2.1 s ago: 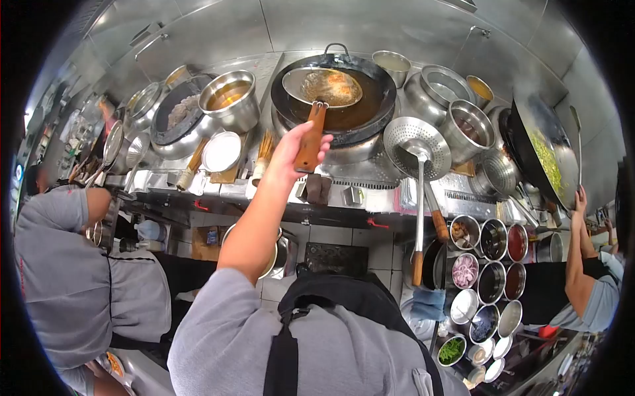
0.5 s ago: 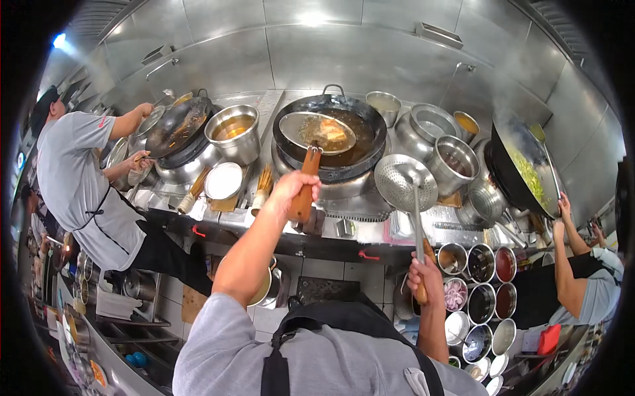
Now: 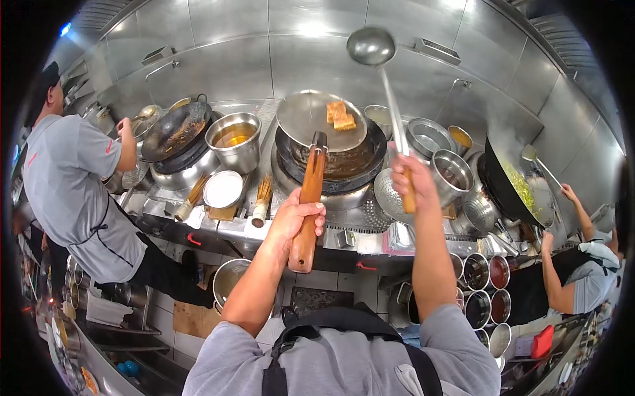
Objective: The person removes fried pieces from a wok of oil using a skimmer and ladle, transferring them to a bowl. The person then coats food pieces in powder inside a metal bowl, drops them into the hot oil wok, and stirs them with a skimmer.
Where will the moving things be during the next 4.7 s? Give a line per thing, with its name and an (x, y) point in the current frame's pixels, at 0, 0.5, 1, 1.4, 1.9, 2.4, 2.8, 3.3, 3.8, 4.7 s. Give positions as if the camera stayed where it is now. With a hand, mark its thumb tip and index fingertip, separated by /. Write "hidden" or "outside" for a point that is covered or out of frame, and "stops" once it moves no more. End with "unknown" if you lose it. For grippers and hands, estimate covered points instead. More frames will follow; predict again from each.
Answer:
mesh skimmer with wooden handle: (319, 139) (318, 153) (329, 117) (354, 148) (450, 176) (460, 176) stops
long steel ladle with wooden grip: (390, 101) (372, 145) (383, 141) (384, 172) (474, 188) (438, 191) (300, 322) outside outside (211, 377)
golden fried piece: (336, 111) (332, 126) (349, 84) (388, 119) (508, 154) (433, 128) (221, 304) outside outside hidden
golden fried piece: (344, 123) (336, 145) (357, 104) (386, 131) (504, 163) (434, 146) (245, 311) outside outside hidden
left hand: (322, 205)/(316, 193) (315, 215)/(312, 200) (339, 200)/(330, 184) (361, 218)/(354, 202) (459, 219)/(459, 219) (434, 275)/(437, 265) (331, 356)/(329, 351) outside outside outside
right hand: (400, 159)/(394, 148) (376, 189)/(378, 182) (383, 192)/(383, 181) (397, 201)/(392, 194) (474, 220)/(473, 214) (459, 257)/(447, 241) (388, 347)/(365, 341) outside outside outside

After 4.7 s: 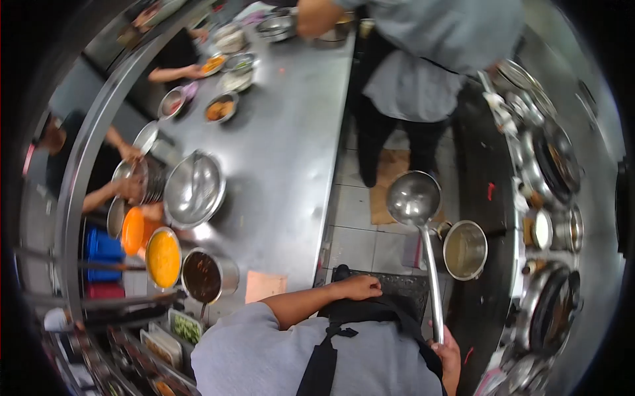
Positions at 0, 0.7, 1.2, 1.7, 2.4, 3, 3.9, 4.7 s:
mesh skimmer with wooden handle: outside outside outside outside (580, 286) (564, 326) (567, 300) (575, 314)
long steel ladle with wooden grip: (430, 255) outside (495, 389) stops
left hand: (380, 295)/(378, 288) (446, 349)/(446, 341) outside outside (562, 296)/(567, 292) (558, 335)/(559, 331) (560, 308)/(562, 302) (566, 323)/(567, 319)
right hand: (432, 347)/(433, 322) outside outside/(467, 395) (376, 373)/(374, 373) (406, 378)/(406, 374) (408, 383)/(408, 379) (413, 382)/(411, 380) (416, 385)/(414, 382)

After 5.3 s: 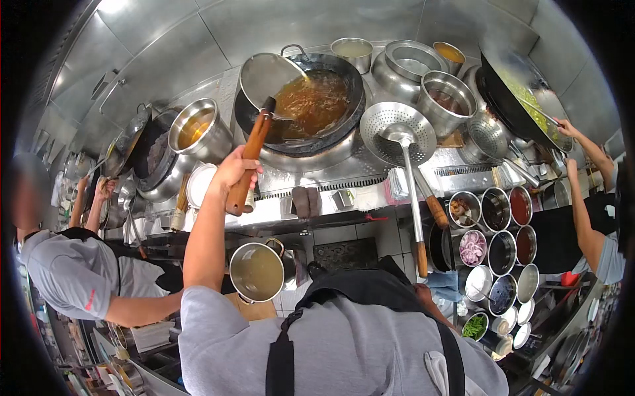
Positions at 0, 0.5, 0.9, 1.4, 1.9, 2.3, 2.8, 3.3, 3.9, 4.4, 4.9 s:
mesh skimmer with wooden handle: (270, 101) (309, 92) (248, 83) (265, 116) (305, 95) (277, 92) (289, 103) (389, 40) (447, 87) (457, 100) (457, 100)
long steel ladle with wooden grip: (412, 188) (412, 188) (412, 188) (411, 186) (444, 25) (327, 55) (383, 93) (422, 178) (416, 197) (410, 188) (410, 191)
left hand: (259, 163)/(257, 150) (289, 149)/(290, 138) (245, 149)/(242, 136) (248, 185)/(248, 171) (290, 157)/(290, 148) (271, 167)/(270, 155) (277, 178)/(278, 165) (387, 91)/(385, 83) (468, 144)/(464, 136) (479, 192)/(466, 167) (339, 297)/(331, 291)
right hand: (411, 284)/(410, 284) (411, 284)/(410, 285) (414, 274)/(411, 277) (415, 238)/(415, 235) (442, 103)/(444, 81) (329, 79)/(324, 81) (384, 171)/(390, 153) (425, 253)/(435, 234) (422, 252)/(433, 233) (426, 240)/(423, 234) (412, 291)/(412, 290)

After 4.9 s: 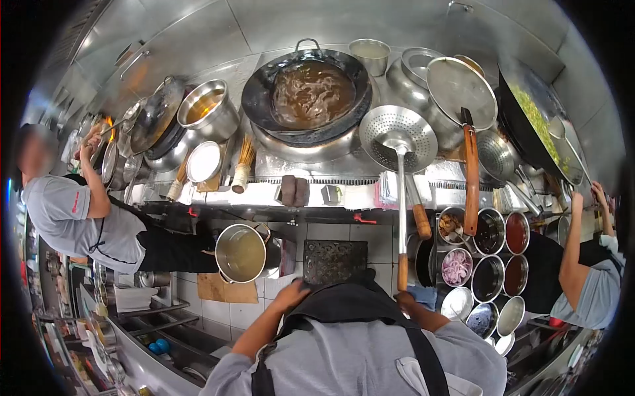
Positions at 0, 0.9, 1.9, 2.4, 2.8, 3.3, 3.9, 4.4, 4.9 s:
long steel ladle with wooden grip: (402, 198) (404, 194) (276, 177) (299, 128) (394, 175) (399, 197) stops
left hand: (311, 291)/(306, 283) (267, 313)/(266, 312) (258, 300)/(258, 298) (256, 299)/(256, 296) (259, 307)/(259, 303) (267, 289)/(268, 286) (296, 334)/(297, 337) (290, 332)/(289, 332) (289, 315)/(283, 314)
right hand: (391, 301)/(391, 300) (377, 256)/(385, 235) (287, 256)/(290, 242) (308, 205)/(318, 185) (364, 243)/(387, 224) (398, 231)/(387, 238) (372, 224)/(373, 229) (371, 215)/(369, 219) (373, 217)/(371, 221)

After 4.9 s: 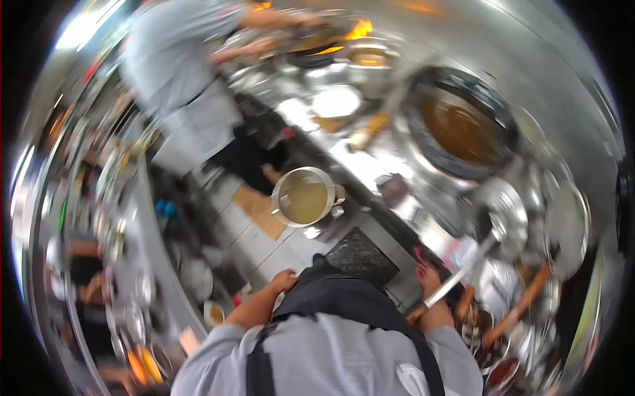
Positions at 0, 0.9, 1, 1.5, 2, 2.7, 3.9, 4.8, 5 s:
metal bowl of white powder: (146, 290) (146, 290) (146, 290) (146, 290) (146, 290) (138, 289) (244, 231) (345, 284) (352, 278)
powder-coated food pieces: hidden hidden hidden hidden hidden (143, 288) (261, 228) (347, 274) (358, 263)
left hand: (299, 279)/(295, 273) (304, 275)/(300, 267) (302, 276)/(298, 268) (302, 282)/(298, 276) (295, 284)/(293, 278) (150, 283)/(156, 281) (255, 238)/(260, 235) (332, 279)/(338, 278) (337, 272)/(340, 273)
right hand: (426, 260)/(422, 261) (427, 261)/(423, 262) (427, 261)/(423, 262) (426, 259)/(421, 262) (396, 295)/(394, 297) (320, 274)/(322, 275) (265, 230)/(266, 215) (352, 291)/(360, 265) (354, 276)/(372, 253)

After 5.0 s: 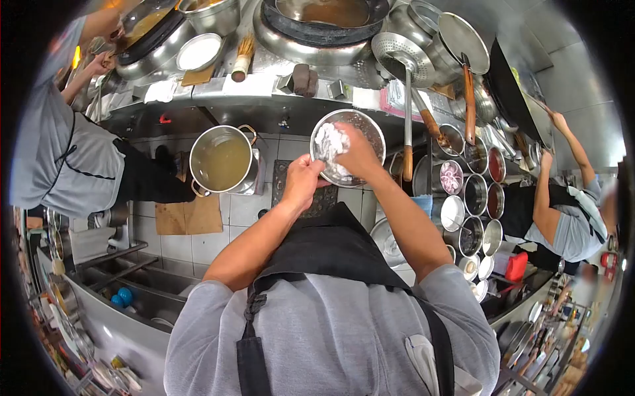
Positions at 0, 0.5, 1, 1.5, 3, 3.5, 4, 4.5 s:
metal bowl of white powder: (348, 148) (330, 142) (342, 139) (351, 134) (330, 140) (334, 145) (336, 149) (340, 148)
powder-coated food pieces: (332, 144) (321, 138) (341, 131) (341, 123) (326, 140) (326, 145) (333, 148) (333, 149)
left hand: (323, 163)/(327, 162) (309, 156)/(314, 154) (320, 157)/(325, 155) (323, 155)/(327, 153) (312, 160)/(317, 156) (314, 165)/(318, 162) stops
right hand: (339, 158)/(338, 126) (336, 133)/(338, 112) (354, 138)/(349, 116) (361, 132)/(352, 108) (346, 149)/(333, 124) (344, 149)/(342, 131) (363, 139)/(356, 126) (345, 148)/(343, 133)

